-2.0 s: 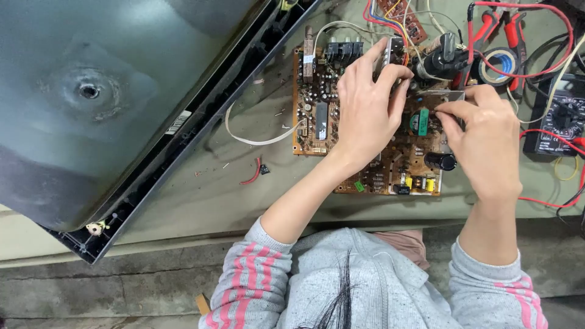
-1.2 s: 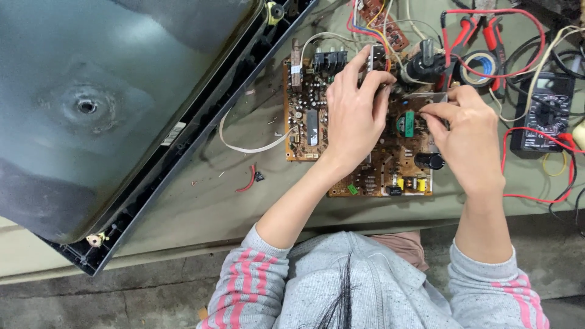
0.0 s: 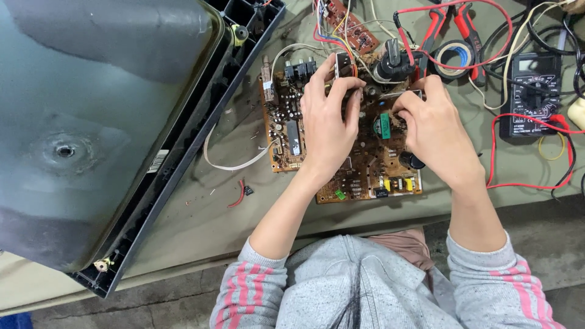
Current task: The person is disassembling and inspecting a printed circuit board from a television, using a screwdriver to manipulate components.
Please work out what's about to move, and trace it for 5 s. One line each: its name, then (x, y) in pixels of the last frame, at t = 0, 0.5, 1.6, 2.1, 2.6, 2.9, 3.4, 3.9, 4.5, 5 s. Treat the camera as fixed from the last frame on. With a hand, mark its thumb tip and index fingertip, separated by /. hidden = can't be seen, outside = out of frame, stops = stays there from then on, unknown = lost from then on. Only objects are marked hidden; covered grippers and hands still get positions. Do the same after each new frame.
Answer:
blue tester screwdriver with brass cap: hidden (436, 82) (465, 96) (501, 120) (488, 121) (496, 130) (455, 115) (449, 115) (454, 121) (435, 119)
left hand: (356, 95)/(360, 86) (356, 88)/(361, 85) (393, 125)/(395, 111) (390, 129)/(393, 109) (389, 133)/(386, 115) (389, 136)/(384, 114) (390, 131)/(383, 114) (390, 127)/(383, 115) (390, 127)/(386, 109) (389, 131)/(385, 112)
right hand: (409, 110)/(398, 107) (439, 113)/(426, 106) (466, 100)/(470, 95) (495, 126)/(499, 111) (477, 116)/(500, 117) (488, 127)/(506, 118) (449, 113)/(457, 107) (446, 108)/(450, 106) (451, 115)/(460, 110) (432, 112)/(432, 110)

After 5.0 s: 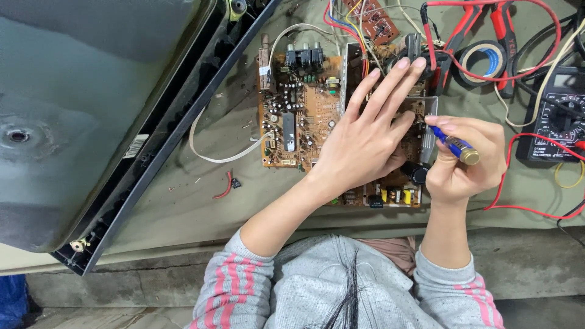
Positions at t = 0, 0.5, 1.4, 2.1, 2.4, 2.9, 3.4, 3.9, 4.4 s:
blue tester screwdriver with brass cap: (452, 143) (456, 142) (460, 147) (450, 142) (455, 142) (451, 151) (441, 157) (448, 155) (468, 119)
left hand: (396, 143)/(395, 121) (399, 139)/(394, 120) (397, 128)/(391, 125) (401, 140)/(405, 110) (395, 140)/(391, 125) (398, 138)/(396, 122) (400, 132)/(399, 118) (402, 122)/(398, 116) (402, 129)/(398, 111)
right hand: (449, 135)/(450, 130) (450, 139)/(456, 130) (456, 140)/(462, 135) (451, 133)/(448, 128) (458, 131)/(454, 131) (435, 136)/(459, 146) (430, 145)/(447, 155) (437, 145)/(458, 160) (448, 105)/(481, 112)

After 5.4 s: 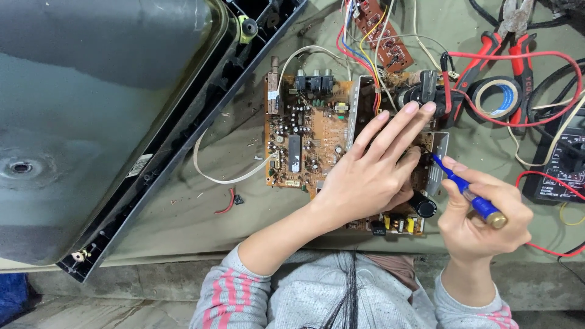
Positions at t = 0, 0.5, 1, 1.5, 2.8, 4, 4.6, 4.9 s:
blue tester screwdriver with brass cap: (468, 191) (459, 200) (456, 193) (471, 203) (457, 226) (450, 219) stops
left hand: (410, 165)/(410, 149) (403, 165)/(408, 153) (406, 167)/(410, 150) (411, 165)/(406, 147) (401, 171)/(395, 165) stops
right hand: (448, 180)/(479, 193) (441, 191)/(470, 204) (441, 186)/(466, 197) (456, 197)/(488, 207) (443, 223)/(471, 231) (434, 212)/(465, 221) stops

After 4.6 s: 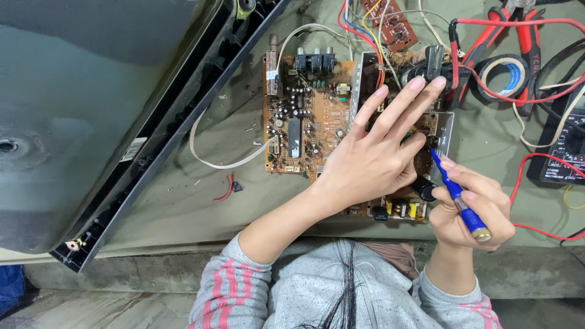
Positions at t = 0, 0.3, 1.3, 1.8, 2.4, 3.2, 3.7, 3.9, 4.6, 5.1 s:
blue tester screwdriver with brass cap: (459, 197) (459, 197) (457, 205) (458, 204) (471, 215) (466, 214) (461, 214) (465, 219) (484, 199) (478, 170)
left hand: (413, 149)/(404, 142) (411, 149)/(402, 144) (414, 149)/(406, 151) (417, 148)/(408, 152) (411, 151)/(410, 156) (416, 155)/(421, 152) (417, 151)/(416, 154) (420, 149)/(418, 154) (414, 148)/(423, 136) (408, 142)/(416, 133)
right hand: (442, 190)/(477, 200) (444, 190)/(477, 200) (442, 199)/(470, 205) (443, 196)/(471, 201) (459, 206)/(489, 217) (447, 208)/(481, 215) (443, 206)/(473, 212) (446, 212)/(477, 218) (472, 191)/(503, 198) (465, 162)/(476, 148)

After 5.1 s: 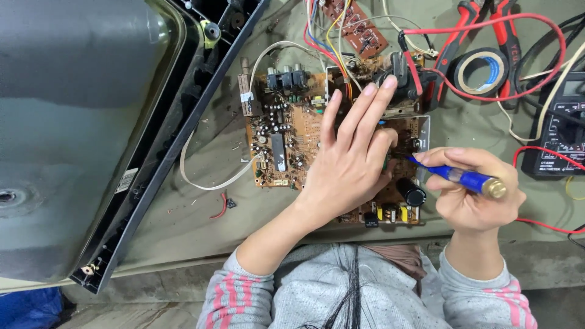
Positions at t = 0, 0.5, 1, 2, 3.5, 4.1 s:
blue tester screwdriver with brass cap: (454, 175) (447, 195) (449, 198) (446, 204) (454, 196) (456, 197)
left hand: (380, 152)/(385, 143) (383, 138)/(385, 140) (383, 142)/(385, 141) (392, 144)/(383, 156) (389, 140)/(389, 148) (391, 138)/(390, 145)
right hand: (440, 167)/(451, 152) (431, 193)/(447, 186) (431, 200)/(451, 192) (429, 198)/(454, 198) (434, 196)/(460, 186) (435, 196)/(458, 186)

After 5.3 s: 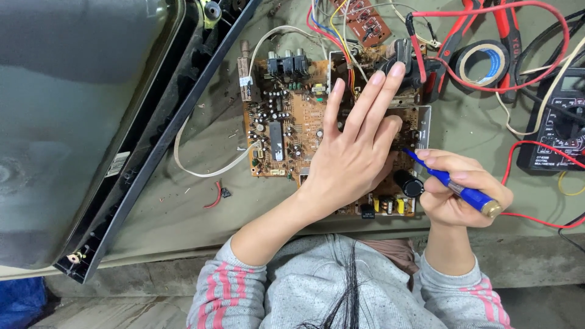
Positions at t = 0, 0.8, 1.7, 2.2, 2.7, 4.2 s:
blue tester screwdriver with brass cap: (452, 184) (446, 188) (441, 184) (439, 183) (438, 183) (434, 185)
right hand: (434, 181)/(458, 176) (426, 188)/(455, 184) (422, 182)/(454, 182) (421, 178)/(451, 181) (420, 178)/(448, 181) (415, 180)/(441, 183)

